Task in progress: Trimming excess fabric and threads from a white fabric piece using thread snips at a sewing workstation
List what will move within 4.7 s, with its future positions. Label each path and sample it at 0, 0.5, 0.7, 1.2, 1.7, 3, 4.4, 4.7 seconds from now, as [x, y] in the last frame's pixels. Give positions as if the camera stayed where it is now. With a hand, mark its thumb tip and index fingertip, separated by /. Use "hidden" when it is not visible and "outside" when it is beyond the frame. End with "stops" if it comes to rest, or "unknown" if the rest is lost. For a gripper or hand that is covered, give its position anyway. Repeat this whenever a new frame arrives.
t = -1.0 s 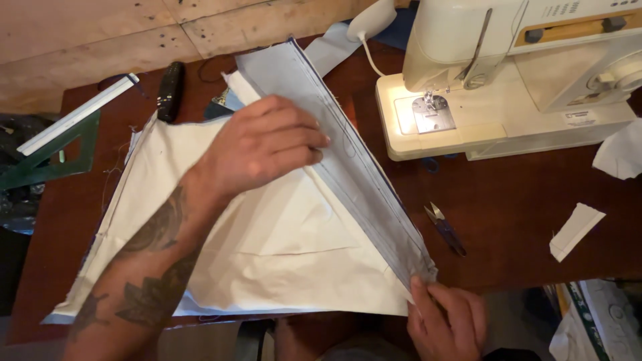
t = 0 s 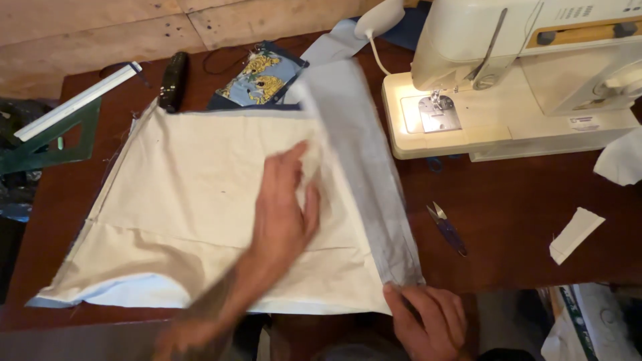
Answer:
white fabric piece with grey-blue lining: [241, 206] [238, 209] [241, 207] [242, 210] [243, 209] [238, 205] [221, 208] [221, 206]
purple thread snips: [447, 230] [447, 230] [447, 230] [447, 230] [447, 230] [447, 230] [355, 211] [344, 213]
left hand: [306, 185]/[303, 145] [373, 273]/[360, 284] [374, 272]/[369, 281] [380, 292]/[371, 271] [375, 293]/[376, 282] [349, 219]/[338, 193] [316, 227]/[315, 220] [318, 226]/[315, 221]
right hand: [401, 287]/[384, 289] [391, 308]/[390, 302] [385, 303]/[388, 295] [387, 298]/[388, 303] [441, 274]/[443, 276] [382, 338]/[389, 342] [373, 219]/[355, 200] [364, 217]/[345, 203]

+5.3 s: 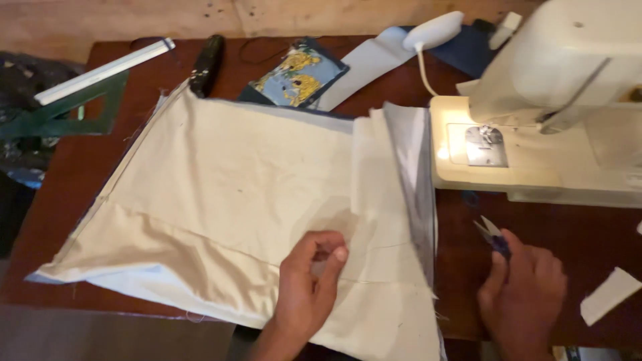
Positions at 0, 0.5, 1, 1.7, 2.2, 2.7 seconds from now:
white fabric piece with grey-blue lining: [257, 215] [259, 211] [214, 227] [208, 235] [206, 236] [192, 254]
purple thread snips: [497, 241] [490, 252] [483, 265] stops
left hand: [343, 250]/[346, 244] [425, 354]/[403, 322] outside outside outside outside
right hand: [498, 256]/[503, 232] [437, 201]/[388, 192] [373, 170]/[373, 166] [405, 217]/[389, 221] [400, 210]/[388, 212] [385, 187]/[377, 185]

